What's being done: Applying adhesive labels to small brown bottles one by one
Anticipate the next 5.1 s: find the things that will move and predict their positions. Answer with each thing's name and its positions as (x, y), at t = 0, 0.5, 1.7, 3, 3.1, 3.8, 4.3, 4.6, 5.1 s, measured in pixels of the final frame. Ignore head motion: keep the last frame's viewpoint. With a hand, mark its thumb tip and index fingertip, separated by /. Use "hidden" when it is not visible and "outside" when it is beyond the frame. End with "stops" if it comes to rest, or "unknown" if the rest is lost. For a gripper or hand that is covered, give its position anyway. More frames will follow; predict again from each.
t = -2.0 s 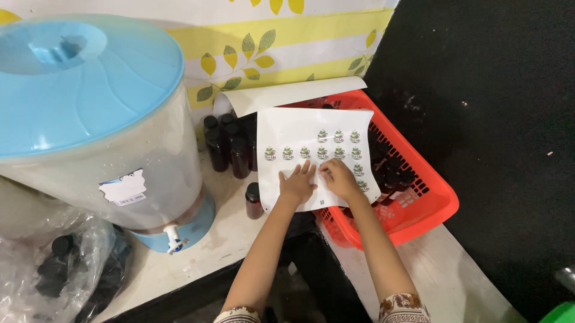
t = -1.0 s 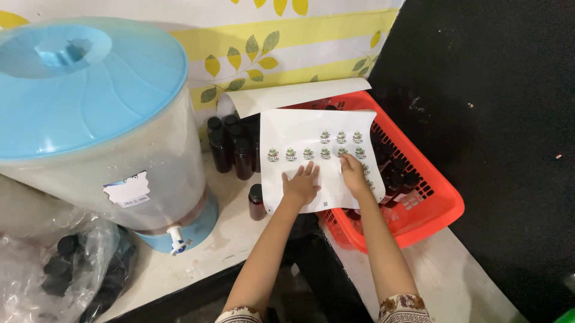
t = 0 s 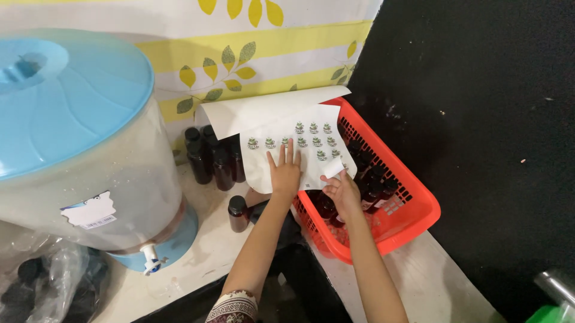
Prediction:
white sheet of printed labels: (295, 148) (295, 149) (295, 149) (301, 144) (304, 141) (309, 143) stops
small brown bottle with black cap: (238, 214) (238, 214) (238, 214) (238, 213) (238, 212) (245, 202) (278, 193) (278, 197) (278, 201)
white adhesive label with leaf logo: (332, 168) (328, 182) (298, 188) (293, 159) (297, 158) (307, 183) (288, 201) (286, 203) (283, 205)
left hand: (301, 172)/(299, 152) (316, 176)/(320, 189) (296, 193)/(296, 186) (246, 220)/(228, 207) (246, 220)/(229, 207) (249, 199)/(236, 193) (275, 183)/(278, 179) stops
right hand: (346, 170)/(336, 172) (345, 172)/(345, 168) (306, 184)/(308, 183) (304, 179)/(291, 158) (312, 177)/(299, 155) (313, 179)/(313, 180) (293, 192)/(294, 194) (290, 196)/(294, 197) (289, 197)/(292, 199)

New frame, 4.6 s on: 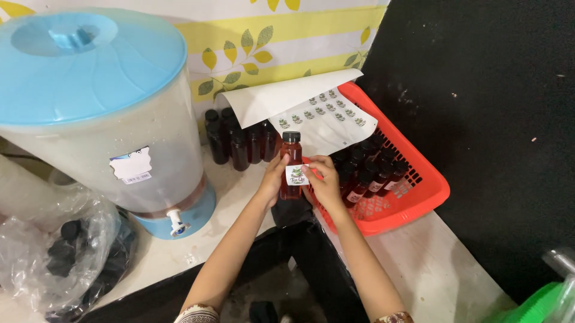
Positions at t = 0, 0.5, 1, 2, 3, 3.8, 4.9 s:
small brown bottle with black cap: (291, 166) (291, 170) (290, 174) (286, 182) (290, 181) (295, 181) (285, 179)
white adhesive label with leaf logo: (297, 175) (295, 177) (293, 180) (289, 189) (291, 185) (295, 185) (286, 187)
left hand: (295, 152)/(293, 149) (291, 152)/(293, 151) (289, 157)/(291, 157) (287, 168)/(285, 161) (290, 176)/(293, 166) (295, 196)/(293, 177) (278, 177)/(285, 178)
right hand: (301, 167)/(305, 169) (300, 169)/(303, 171) (298, 172)/(301, 173) (292, 183)/(300, 182) (289, 188)/(290, 186) (302, 170)/(296, 177) (288, 175)/(291, 177)

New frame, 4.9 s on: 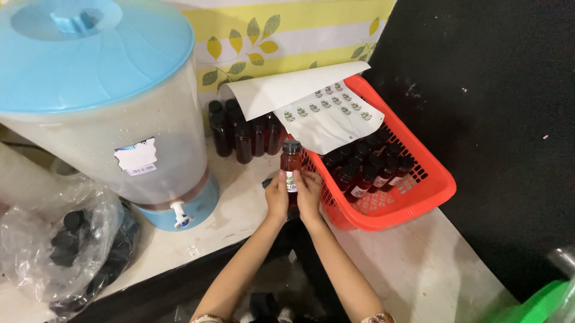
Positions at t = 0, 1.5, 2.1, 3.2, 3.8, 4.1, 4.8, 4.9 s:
small brown bottle with black cap: (291, 173) (288, 182) (267, 176) (281, 175) (281, 181) (274, 172) (280, 174) (280, 175)
white adhesive label with leaf logo: (291, 181) (287, 186) (267, 179) (277, 180) (278, 184) (272, 175) stops
dark gray cloth: (269, 184) (269, 184) (291, 183) (294, 186) (299, 183) (292, 179) (302, 169) (302, 175)
left hand: (284, 171)/(290, 172) (293, 186)/(288, 178) (267, 176)/(266, 169) (278, 175)/(281, 167) (274, 177)/(282, 172) (280, 167)/(280, 166) (292, 173)/(281, 164) (290, 170)/(284, 163)
right hand: (293, 169)/(296, 170) (300, 171)/(295, 172) (284, 215)/(289, 205) (289, 181)/(294, 180) (294, 176)/(299, 178) (284, 194)/(285, 184) (293, 165)/(302, 165) (294, 171)/(302, 169)

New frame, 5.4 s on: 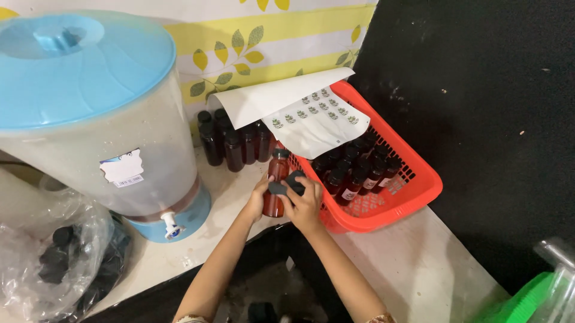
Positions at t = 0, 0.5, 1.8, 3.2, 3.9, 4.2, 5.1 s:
dark gray cloth: (289, 184) (289, 168) (287, 214) (296, 189) (293, 171) (295, 169) (287, 162)
left hand: (273, 170)/(277, 165) (251, 162)/(277, 163) (285, 173)/(293, 157) (284, 166)/(282, 160) (268, 162)/(286, 169) (256, 156)/(287, 159) (254, 163)/(274, 160)
right hand: (278, 193)/(285, 190) (280, 178)/(287, 175) (292, 173)/(283, 177) (296, 171)/(303, 169) (283, 170)/(286, 162) (276, 187)/(275, 180) (278, 164)/(278, 159)

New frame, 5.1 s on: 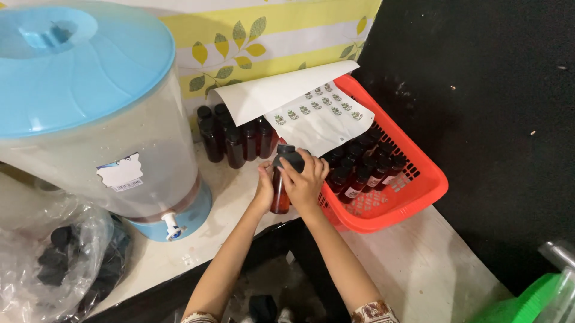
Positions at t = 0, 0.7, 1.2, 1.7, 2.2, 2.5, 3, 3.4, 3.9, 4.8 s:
small brown bottle with black cap: (282, 180) (270, 161) (276, 166) (279, 184) (279, 191) (283, 192) (277, 183) (278, 189) (279, 189) (283, 171)
white adhesive label with leaf logo: hidden hidden hidden hidden hidden hidden hidden hidden (285, 194) (285, 176)
dark gray cloth: (291, 164) (280, 176) (287, 171) (291, 169) (296, 182) (291, 170) (290, 198) (295, 176) (295, 186) (285, 189)
left hand: (256, 165)/(277, 160) (275, 148)/(265, 150) (248, 147)/(280, 148) (295, 184)/(287, 170) (291, 194)/(287, 184) (294, 196)/(286, 162) (274, 172)/(281, 164) (271, 177)/(275, 165) (285, 181)/(284, 168) (274, 159)/(277, 153)
right hand: (281, 166)/(281, 161) (270, 197)/(263, 191) (272, 180)/(268, 175) (285, 167)/(283, 158) (296, 169)/(295, 164) (296, 173)/(289, 172) (290, 180)/(295, 172) (281, 172)/(286, 164) (295, 165)/(298, 171) (275, 190)/(276, 185)

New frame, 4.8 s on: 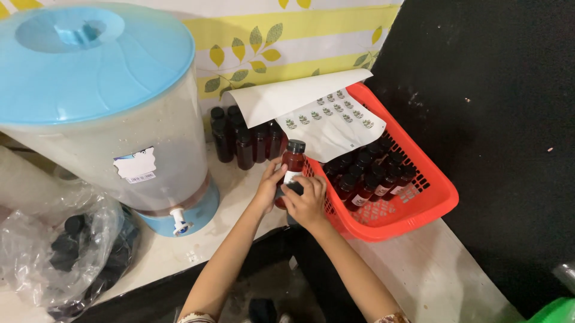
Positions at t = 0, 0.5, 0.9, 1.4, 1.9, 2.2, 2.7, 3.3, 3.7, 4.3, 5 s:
small brown bottle with black cap: (290, 173) (288, 189) (287, 188) (287, 190) (282, 191) (287, 198) (291, 180) (293, 168) (290, 172) (282, 166) (285, 177)
white adhesive label with leaf logo: (292, 179) (287, 191) (287, 193) (285, 194) (281, 194) (285, 202) (289, 190) (289, 176) (285, 181) (283, 175) (284, 182)
dark gray cloth: (291, 191) (302, 194) (298, 215) (297, 179) (295, 201) (298, 199) (286, 225) (281, 217) (278, 220) (289, 216) (293, 177)
left hand: (282, 161)/(285, 155) (298, 178)/(295, 172) (292, 176)/(291, 167) (267, 169)/(284, 169) (262, 169)/(279, 168) (281, 177)/(294, 180) (307, 179)/(294, 167) (312, 172)/(290, 151) (311, 178)/(291, 155) (293, 157)/(281, 148) (279, 167)/(282, 156)
right hand: (282, 192)/(282, 187) (299, 165)/(307, 165) (304, 188)/(305, 194) (291, 185)/(293, 179) (289, 209)/(292, 202) (292, 196)/(295, 192) (299, 181)/(296, 179) (296, 174)/(283, 174) (297, 180)/(284, 184) (301, 182)/(310, 188) (284, 186)/(282, 178)

